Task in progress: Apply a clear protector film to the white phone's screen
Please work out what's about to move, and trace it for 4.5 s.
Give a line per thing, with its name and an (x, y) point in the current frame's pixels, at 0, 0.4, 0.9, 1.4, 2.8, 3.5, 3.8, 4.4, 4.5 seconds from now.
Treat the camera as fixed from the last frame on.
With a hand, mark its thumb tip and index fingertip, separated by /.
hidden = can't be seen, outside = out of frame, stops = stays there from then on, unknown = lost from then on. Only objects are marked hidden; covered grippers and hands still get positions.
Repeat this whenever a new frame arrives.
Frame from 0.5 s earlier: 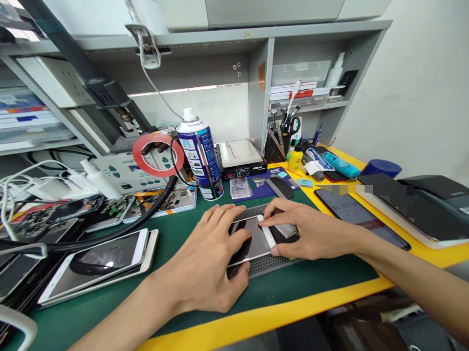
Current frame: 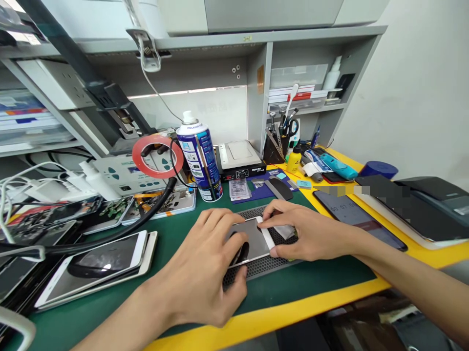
small white wipe: (286, 232) (286, 232) (286, 232) (283, 227) (253, 240) (253, 215) (245, 222) (211, 229) (209, 229)
left hand: (245, 269)/(254, 245) (252, 284)/(256, 264) (247, 287)/(253, 267) (244, 287)/(252, 266) (246, 282)/(252, 264) (238, 272)/(249, 261) (238, 272)/(248, 261) (240, 273)/(245, 264) (240, 272)/(246, 264)
right hand: (273, 256)/(258, 235) (272, 257)/(257, 232) (273, 257)/(257, 231) (277, 218)/(281, 212) (257, 239)/(252, 243) (255, 212)/(253, 220) (247, 218)/(244, 226) (213, 224)/(215, 234) (211, 224)/(212, 234)

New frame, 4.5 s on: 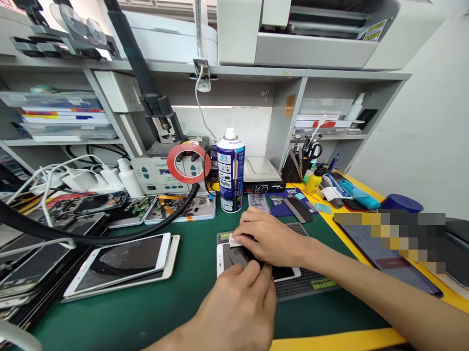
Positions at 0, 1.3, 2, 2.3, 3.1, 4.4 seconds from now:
small white wipe: (234, 241) (243, 244) (230, 245) (260, 240) (279, 245) (280, 259)
right hand: (237, 235)/(236, 246) (245, 240)/(245, 249) (235, 241)/(232, 250) (259, 239)/(260, 247) (279, 243)/(282, 246) (285, 254)/(285, 262)

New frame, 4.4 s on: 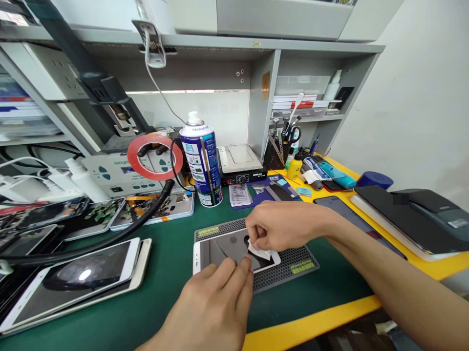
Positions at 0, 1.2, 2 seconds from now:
left hand: (246, 287)/(254, 272) (205, 285)/(212, 275) (202, 290)/(217, 275)
right hand: (263, 245)/(263, 253) (269, 249)/(274, 249) (267, 252)/(267, 248)

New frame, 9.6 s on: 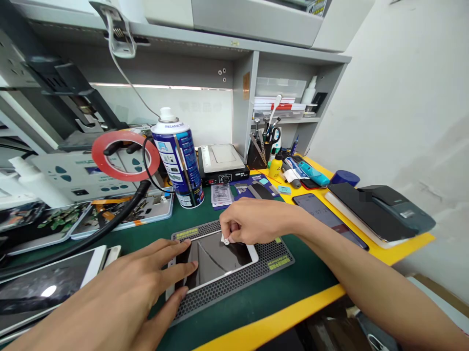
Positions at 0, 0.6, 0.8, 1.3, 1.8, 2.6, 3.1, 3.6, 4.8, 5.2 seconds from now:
small white wipe: (225, 239) (234, 254) (235, 259) (228, 237) (230, 227) (231, 230) (217, 232) (208, 233) (189, 238) (205, 226)
left hand: (181, 288)/(203, 265) (193, 290)/(201, 273) (190, 292)/(202, 273) (195, 291)/(203, 274) (201, 286)/(203, 271) (194, 288)/(202, 272) (192, 286)/(203, 269) stops
right hand: (237, 238)/(233, 244) (243, 251)/(240, 257) (245, 256)/(242, 262) (238, 239)/(236, 241) (240, 228)/(238, 230) (238, 233)/(239, 234) (222, 233)/(225, 237) (212, 233)/(214, 242) (194, 238)/(193, 247) (213, 225)/(209, 233)

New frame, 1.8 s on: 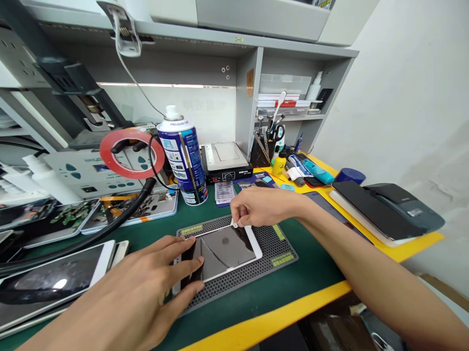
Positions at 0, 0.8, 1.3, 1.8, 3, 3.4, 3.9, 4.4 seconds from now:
small white wipe: (234, 223) (235, 227) (221, 229) (213, 229) (194, 234) (209, 222) hidden hidden
left hand: (207, 280)/(208, 266) (200, 282)/(207, 267) (198, 280)/(208, 264) (197, 281)/(207, 266) (193, 282)/(203, 259) (196, 280)/(202, 265) (196, 282)/(202, 268) (188, 275)/(196, 256)
right hand: (244, 224)/(242, 227) (242, 229)/(243, 231) (227, 230)/(229, 233) (216, 229)/(218, 238) (199, 234)/(198, 243) (217, 221)/(214, 230) (206, 296)/(211, 253) (211, 296)/(204, 247)

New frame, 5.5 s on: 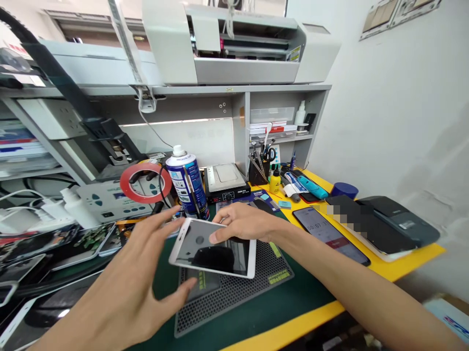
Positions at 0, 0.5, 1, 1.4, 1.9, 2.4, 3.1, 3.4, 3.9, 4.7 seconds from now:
white phone: (215, 249) (199, 245) (193, 249) (195, 242) (193, 244) (186, 243) (179, 242) (190, 248) (179, 243) (199, 269)
small white wipe: hidden hidden hidden hidden hidden hidden (181, 241) (198, 205) (183, 253) (182, 232)
left hand: (188, 273)/(187, 225) (181, 235)/(186, 232) (173, 226)/(184, 223) (203, 245)/(214, 233) (201, 245)/(212, 234) (194, 242)/(208, 233) (185, 246)/(195, 234) (194, 256)/(212, 247) (186, 248)/(196, 242) (210, 268)/(215, 280)
right hand: (209, 244)/(213, 235) (194, 238)/(207, 232) (191, 241)/(202, 230) (191, 228)/(201, 226) (188, 236)/(201, 231) (221, 227)/(222, 224) (196, 245)/(179, 249) (207, 211)/(196, 209) (194, 252)/(182, 263) (196, 236)/(183, 240)

